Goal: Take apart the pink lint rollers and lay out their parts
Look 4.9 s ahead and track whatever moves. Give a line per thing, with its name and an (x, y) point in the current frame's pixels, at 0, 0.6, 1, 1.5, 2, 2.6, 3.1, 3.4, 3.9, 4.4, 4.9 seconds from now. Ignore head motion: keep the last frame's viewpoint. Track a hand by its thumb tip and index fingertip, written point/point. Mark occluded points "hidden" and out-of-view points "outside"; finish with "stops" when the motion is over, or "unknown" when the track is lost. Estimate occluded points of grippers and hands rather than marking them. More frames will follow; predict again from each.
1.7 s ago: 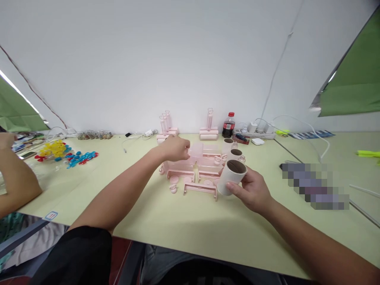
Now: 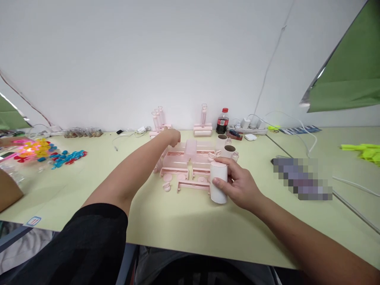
white adhesive lint roll: (218, 182) (227, 157) (225, 157) (226, 159) (237, 165) (241, 169) (245, 167) (229, 172) (234, 174) (230, 185) (229, 189)
pink round end cap: hidden hidden (206, 150) (207, 153) (206, 153) (216, 161) (215, 167) hidden hidden hidden hidden
pink roller frame: (194, 184) (194, 184) (194, 184) (194, 184) (194, 184) (199, 191) (191, 165) (212, 147) (228, 153) (224, 163) (223, 164)
left hand: (241, 148)/(247, 144) (269, 143)/(259, 151) (275, 156)/(271, 147) (279, 163)/(275, 147) (282, 162)/(281, 150) (259, 188)/(261, 187) (267, 165)/(261, 167) (285, 145)/(279, 151) (299, 154)/(291, 152) (310, 167)/(307, 158) (310, 164)/(305, 160)
right hand: (279, 179)/(280, 163) (308, 152)/(311, 157) (306, 152)/(300, 155) (306, 153)/(300, 156) (335, 173)/(309, 154) (334, 159)/(298, 153) (338, 150)/(300, 152) (306, 152)/(276, 158) (311, 150)/(284, 151) (306, 153)/(280, 158) (305, 153)/(279, 159)

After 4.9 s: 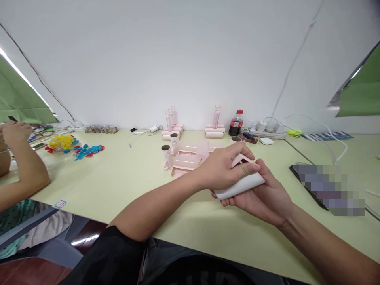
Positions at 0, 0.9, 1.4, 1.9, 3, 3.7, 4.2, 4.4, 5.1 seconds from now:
white adhesive lint roll: (240, 185) (237, 183) (241, 184) (248, 173) (299, 149) (279, 158) (279, 159) (277, 158) (293, 152)
pink roller frame: (239, 160) (249, 164) (252, 169) (248, 159) (301, 137) (278, 146) (278, 146) (278, 144) (308, 139)
left hand: (327, 166)/(320, 162) (315, 158)/(319, 164) (319, 164)/(322, 170) (270, 151)/(261, 161) (248, 190)/(244, 186) (243, 150)/(242, 155) (256, 155)/(256, 154) (259, 156)/(259, 155) (292, 165)/(292, 160)
right hand: (321, 155)/(292, 160) (318, 154)/(287, 158) (318, 155)/(288, 163) (339, 149)/(305, 154) outside/(367, 130) outside/(339, 138) outside/(339, 138) outside/(341, 135) outside/(374, 135)

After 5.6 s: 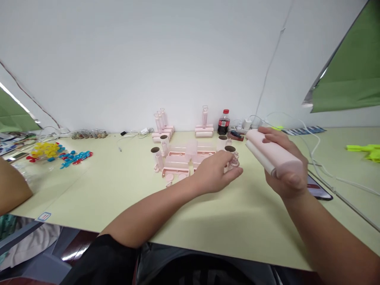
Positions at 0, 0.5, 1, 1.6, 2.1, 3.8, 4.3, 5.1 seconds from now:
white adhesive lint roll: (260, 158) (246, 190) (245, 191) (244, 189) (244, 192) (210, 145) (201, 137) (256, 172)
pink roller frame: (273, 154) (232, 186) (230, 186) (229, 189) (230, 194) (211, 174) (201, 163) (242, 186)
clear pink roller handle: (233, 164) (204, 177) (205, 178) (202, 182) (203, 187) (182, 180) (196, 183) (215, 187)
left hand: (308, 169)/(300, 167) (280, 184)/(279, 170) (273, 182)/(270, 175) (274, 184)/(273, 179) (278, 187)/(276, 183) (265, 168)/(266, 164) (261, 164)/(262, 163) (290, 187)/(291, 184)
right hand: (350, 175)/(331, 140) (300, 214)/(288, 171) (297, 214)/(286, 172) (303, 206)/(282, 175) (300, 208)/(280, 174) unknown

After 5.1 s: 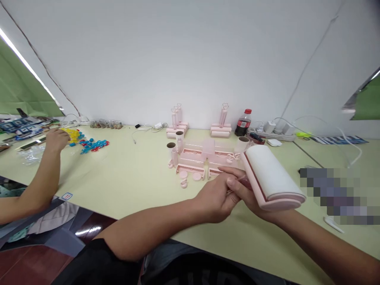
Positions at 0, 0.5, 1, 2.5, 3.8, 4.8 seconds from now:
white adhesive lint roll: (272, 171) (295, 175) (298, 185) (293, 184) (304, 191) (302, 186)
pink roller frame: (256, 184) (275, 180) (278, 187) (279, 189) (284, 193) (284, 190)
clear pink roller handle: (237, 181) (246, 178) (246, 181) (248, 187) (254, 190) (253, 190)
pink handle plug with hanging loop: (183, 184) (198, 182) (222, 179) (225, 186) (229, 189) (229, 191)
left hand: (311, 191)/(311, 188) (257, 185)/(252, 184) (289, 180)/(289, 177) (292, 189)/(279, 197) (294, 188)/(285, 198) (295, 192)/(285, 201)
right hand: (291, 183)/(285, 172) (306, 173)/(298, 174) (309, 179)/(298, 175) (307, 186)/(296, 183) (307, 188)/(298, 187) (307, 187)/(298, 186)

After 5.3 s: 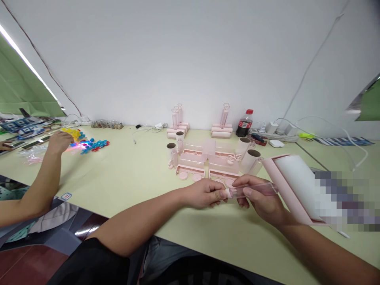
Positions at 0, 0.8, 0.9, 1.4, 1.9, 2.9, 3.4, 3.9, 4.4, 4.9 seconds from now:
white adhesive lint roll: (302, 186) (304, 189) (304, 189) (305, 190) (305, 188) (304, 188) (306, 180) (290, 160) (272, 150) (238, 142)
pink roller frame: (283, 190) (286, 192) (286, 192) (286, 193) (286, 192) (286, 190) (288, 185) (273, 169) (262, 169) (237, 155)
clear pink roller handle: (254, 191) (254, 190) (254, 190) (254, 190) (253, 189) (254, 188) (255, 185) (245, 178) (241, 176) (240, 173)
pink handle plug with hanging loop: (227, 193) (227, 191) (227, 191) (227, 190) (227, 190) (227, 189) (228, 187) (227, 185) (227, 186) (243, 194)
left hand: (297, 195)/(288, 202) (296, 193)/(286, 199) (296, 193)/(286, 199) (297, 192)/(285, 199) (295, 192)/(286, 198) (295, 191)/(286, 197) (295, 187)/(289, 197) (294, 185)/(291, 197) (296, 188)/(294, 195) (278, 165)/(279, 167)
right hand: (308, 188)/(300, 186) (309, 188)/(300, 187) (309, 188)/(301, 187) (310, 187)/(300, 186) (310, 186)/(300, 185) (309, 185)/(300, 184) (315, 185)/(305, 175) (309, 180)/(303, 174) (305, 182)/(304, 185) (301, 176)/(307, 176)

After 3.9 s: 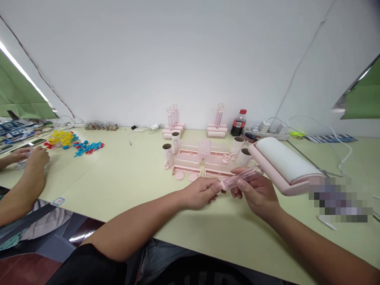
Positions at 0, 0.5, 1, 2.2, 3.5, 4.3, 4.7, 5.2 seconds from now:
white adhesive lint roll: (285, 159) (267, 150) (233, 143) (208, 156) (211, 155) stops
pink roller frame: (268, 169) (258, 169) (233, 156) (213, 165) (216, 163) stops
clear pink roller handle: (240, 178) (236, 176) (236, 174) (224, 183) stops
pink handle plug with hanging loop: (223, 186) (223, 188) (239, 195) (238, 204) (238, 206) stops
translucent pink roller cover: (204, 148) (204, 148) (206, 147) (202, 144) (213, 153) stops
left hand: (289, 184)/(287, 196) (291, 187)/(290, 194) (274, 164)/(274, 166) (260, 148)/(259, 142) (274, 161)/(274, 154) stops
right hand: (303, 179)/(297, 173) (299, 181)/(299, 184) (295, 175)/(301, 175) (285, 183)/(282, 179) (286, 181)/(284, 181) stops

